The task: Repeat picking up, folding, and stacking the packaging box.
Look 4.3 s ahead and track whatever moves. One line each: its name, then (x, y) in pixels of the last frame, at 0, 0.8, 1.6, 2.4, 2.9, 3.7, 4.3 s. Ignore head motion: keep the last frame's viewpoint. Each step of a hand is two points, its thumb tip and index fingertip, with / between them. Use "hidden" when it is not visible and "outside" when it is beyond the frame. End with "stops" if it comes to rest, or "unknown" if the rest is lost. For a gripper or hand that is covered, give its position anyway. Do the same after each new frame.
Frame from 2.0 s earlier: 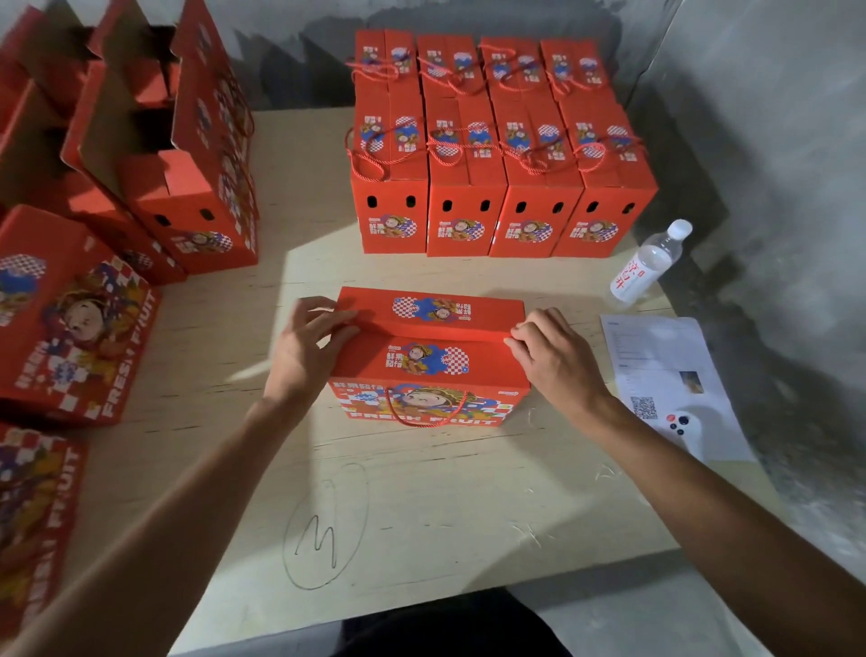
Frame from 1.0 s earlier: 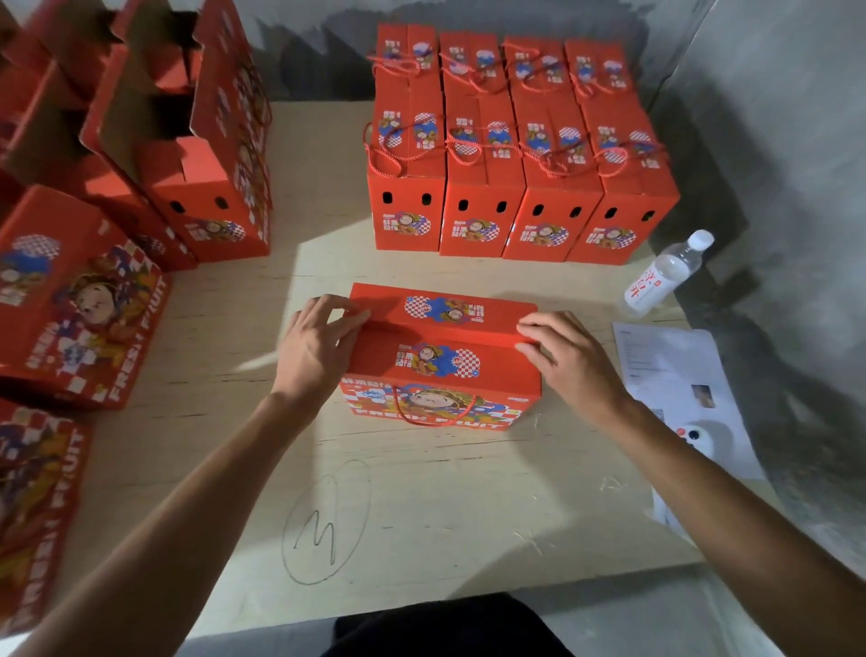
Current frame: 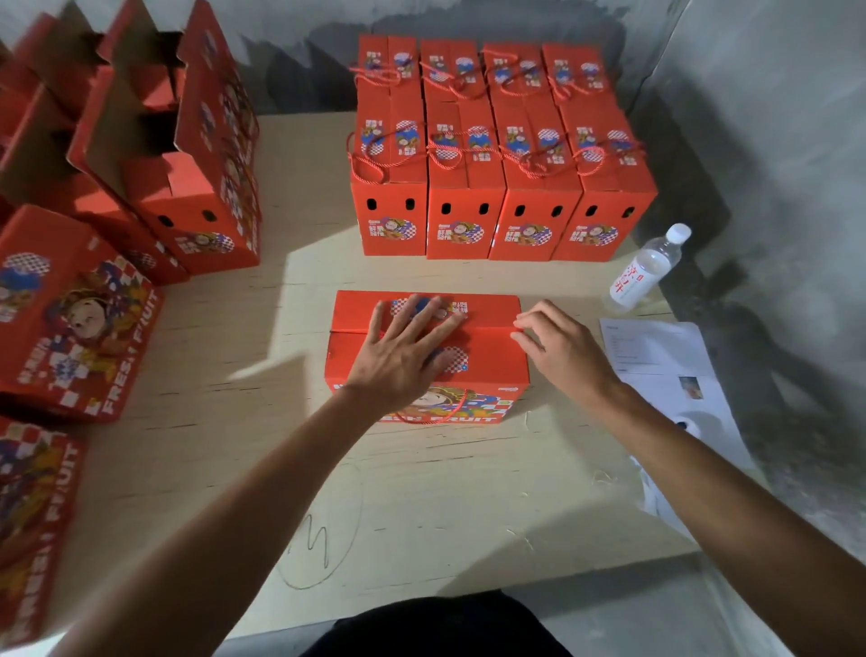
red fruit gift box with rope handles: (428, 355) (426, 356) (413, 357) (401, 358) (409, 353) (403, 357) (413, 95)
left hand: (451, 352)/(457, 311) (463, 396)/(453, 323) (369, 374)/(398, 323) (288, 274)/(315, 283) (323, 354)/(350, 375) (280, 236)/(292, 239) (445, 119)/outside
right hand: (517, 332)/(525, 326) (518, 300)/(516, 288) (463, 338)/(485, 389) (369, 287)/(364, 301) (340, 338)/(348, 347) (319, 241)/(334, 261) outside

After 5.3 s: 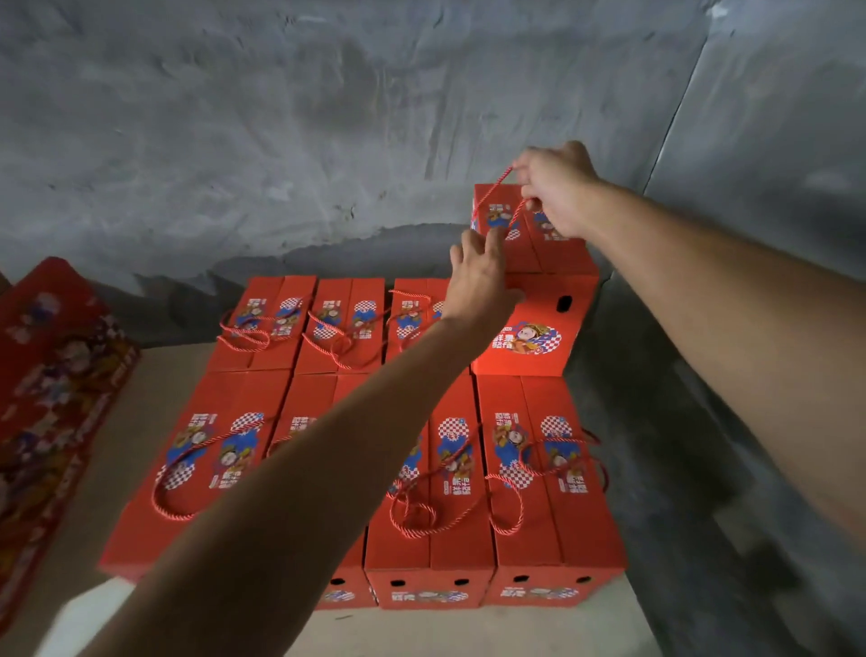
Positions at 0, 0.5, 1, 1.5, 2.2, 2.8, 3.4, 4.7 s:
red fruit gift box with rope handles: (534, 278) (518, 276) (525, 261) stops
red fruit gift box with rope handles: (47, 433) (47, 433) (47, 433) (68, 465) (122, 474) (226, 588) outside outside
left hand: (516, 302)/(501, 231) (496, 294)/(485, 251) outside outside outside outside unknown
right hand: (523, 172)/(516, 176) (505, 250)/(507, 257) outside outside outside outside outside outside

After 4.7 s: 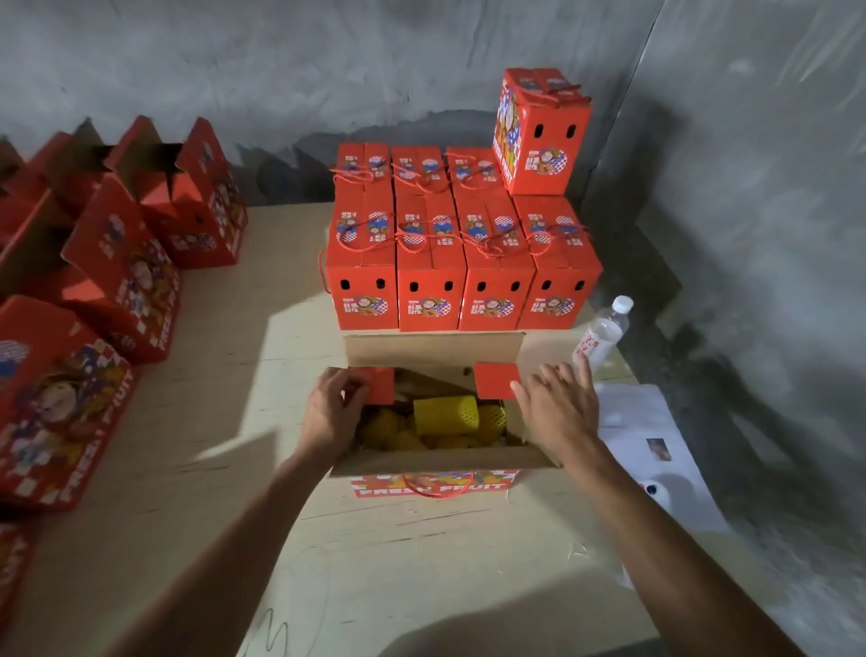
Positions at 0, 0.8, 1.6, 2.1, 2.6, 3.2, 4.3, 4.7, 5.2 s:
red fruit gift box with rope handles: (440, 423) (441, 432) (442, 429) (440, 434) (429, 434) (436, 433) (378, 451) (381, 443) (384, 441)
left hand: (362, 394)/(368, 387) (409, 418)/(388, 377) (406, 403)/(386, 374) (406, 409)/(385, 373) (340, 370)/(345, 382) (387, 408)/(371, 351) (420, 558)/(438, 504) (451, 522)/(441, 449) (470, 501)/(445, 443)
right hand: (518, 380)/(537, 385) (474, 416)/(516, 356) (511, 364)/(547, 374) (507, 407)/(509, 371) (507, 407)/(510, 374) (496, 412)/(522, 386) (350, 390)/(311, 377) (368, 388)/(367, 388) (457, 418)/(484, 397)

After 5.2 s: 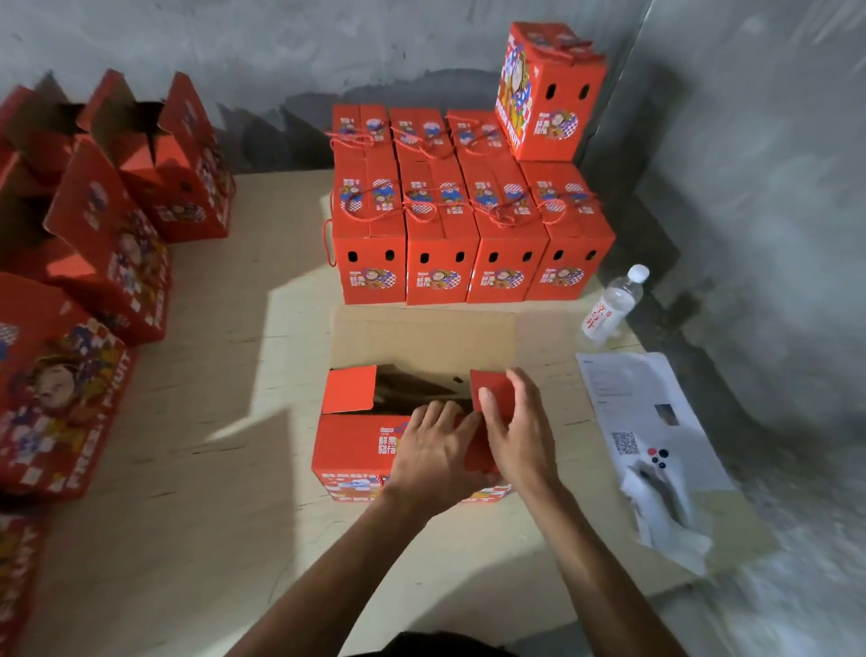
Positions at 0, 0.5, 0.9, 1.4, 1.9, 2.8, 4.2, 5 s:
left hand: (508, 473)/(474, 417) (343, 390)/(323, 373) (360, 380)/(309, 333) (375, 415)/(347, 371) (376, 415)/(350, 368) (336, 419)/(336, 396) (338, 416)/(329, 411) (328, 417)/(330, 405)
right hand: (488, 392)/(512, 370) (496, 384)/(514, 363) (489, 373)/(515, 329) (468, 389)/(502, 357) (466, 407)/(503, 356) (500, 399)/(514, 384) (460, 401)/(479, 379) (439, 399)/(433, 383)

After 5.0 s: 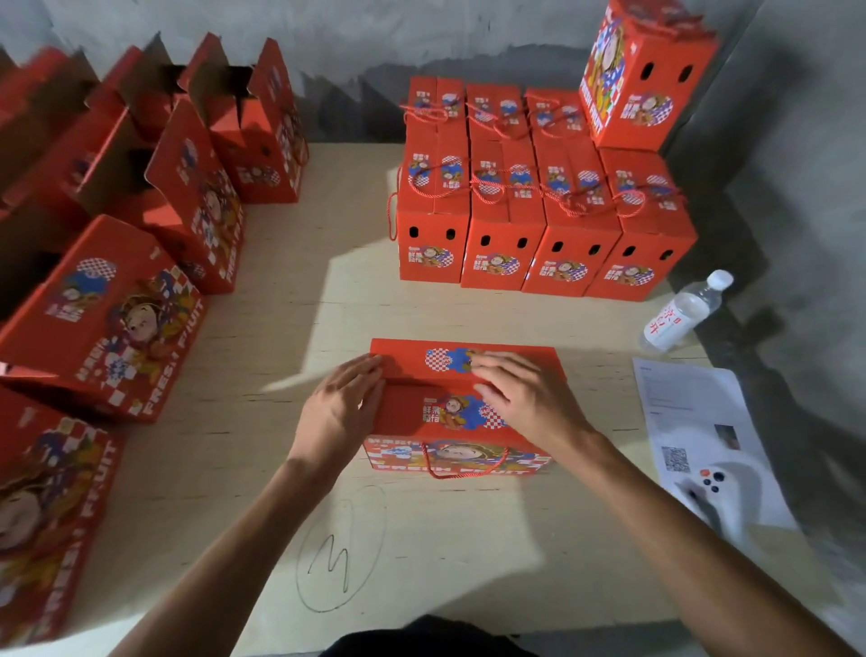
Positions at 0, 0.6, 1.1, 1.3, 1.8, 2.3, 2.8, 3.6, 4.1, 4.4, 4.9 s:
red fruit gift box with rope handles: (463, 406) (461, 408) (462, 408) (460, 407) (461, 404) (450, 397) (440, 406) (430, 416) (529, 193) (586, 114) (604, 111)
left hand: (376, 385)/(379, 373) (400, 388)/(404, 380) (399, 389)/(404, 381) (402, 389)/(405, 380) (444, 444)/(423, 381) (396, 389)/(356, 339) (390, 425)/(397, 424) (389, 256)/(395, 251) (536, 261)/(491, 160) (586, 163)/(583, 90) (601, 131)/(615, 85)
right hand: (486, 382)/(481, 366) (532, 388)/(531, 372) (563, 397)/(550, 377) (564, 397)/(551, 378) (521, 375)/(519, 345) (514, 378)/(536, 415) (485, 399)/(480, 392) (404, 286)/(403, 321) outside/(550, 15) outside (623, 85)/(617, 87)

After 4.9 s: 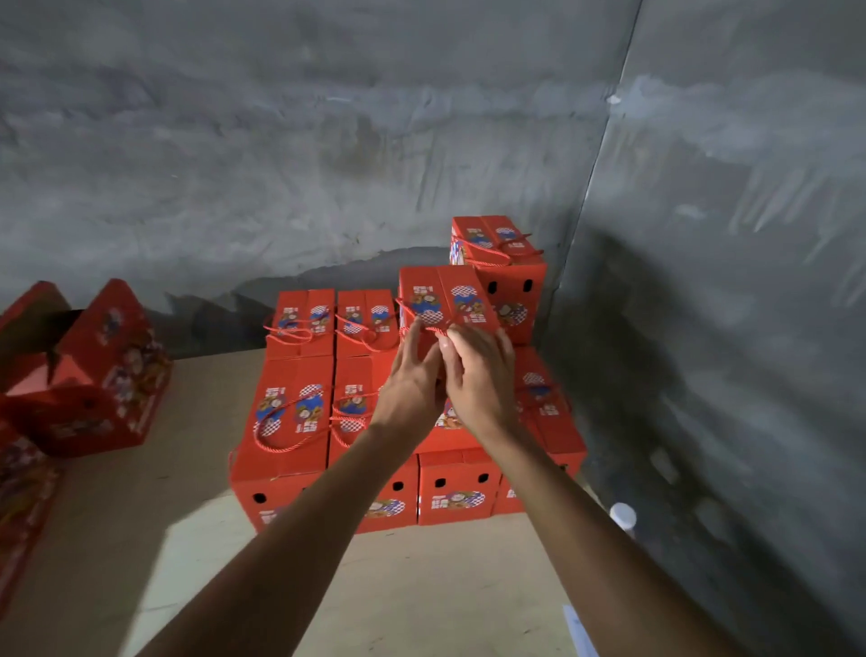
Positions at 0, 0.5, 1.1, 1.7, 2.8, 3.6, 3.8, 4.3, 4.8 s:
red fruit gift box with rope handles: (449, 345) (438, 301) (433, 282) (430, 290) stops
red fruit gift box with rope handles: (84, 373) (84, 373) (84, 373) (84, 373) (100, 369) (153, 521) (163, 575) outside outside
left hand: (443, 378)/(447, 333) (433, 309)/(430, 284) (421, 292)/(430, 274) (58, 453)/(71, 425) (77, 410)/(83, 373) (93, 642)/(125, 575) outside/(127, 650) outside outside
right hand: (450, 341)/(448, 338) (435, 286)/(432, 282) (431, 268)/(438, 280) (28, 450)/(47, 426) (103, 370)/(115, 374) (157, 573)/(168, 581) (177, 643)/(181, 642) outside outside

